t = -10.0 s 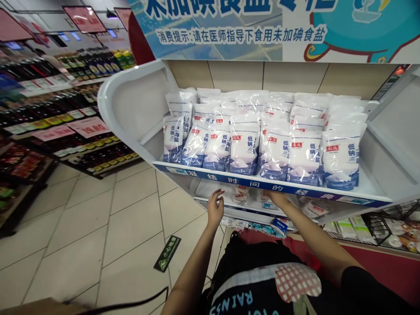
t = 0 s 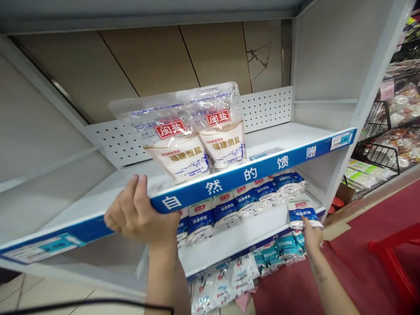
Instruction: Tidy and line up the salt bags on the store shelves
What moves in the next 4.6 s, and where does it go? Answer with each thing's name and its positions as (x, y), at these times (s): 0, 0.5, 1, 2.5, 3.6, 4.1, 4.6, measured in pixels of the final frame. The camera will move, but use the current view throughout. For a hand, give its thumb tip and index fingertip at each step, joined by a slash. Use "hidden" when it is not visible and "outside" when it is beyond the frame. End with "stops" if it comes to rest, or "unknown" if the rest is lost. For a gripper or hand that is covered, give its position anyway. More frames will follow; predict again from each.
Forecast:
blue and white salt bag: (304, 214) (273, 235) (250, 253) (167, 243) (170, 224) (175, 223) (176, 225)
left hand: (166, 194)/(139, 179) (268, 239)/(264, 233) (241, 252)/(242, 252) (184, 248)/(184, 242) (175, 227)/(172, 221) (186, 216)/(182, 209) (185, 221)/(173, 217)
right hand: (302, 218)/(303, 227) (274, 245)/(274, 243) (255, 259)/(259, 250) unknown

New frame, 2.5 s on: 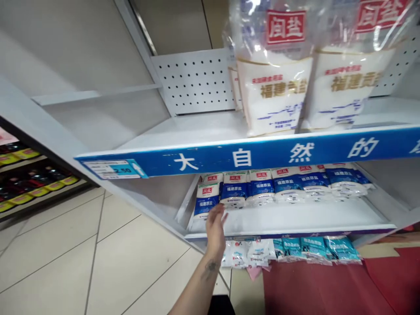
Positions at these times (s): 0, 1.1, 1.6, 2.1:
blue and white salt bag: (207, 201) (208, 185) (211, 185) (212, 187)
left hand: (222, 212)/(221, 206) (212, 189)/(209, 182) (222, 182)/(218, 174) (221, 186)/(210, 179)

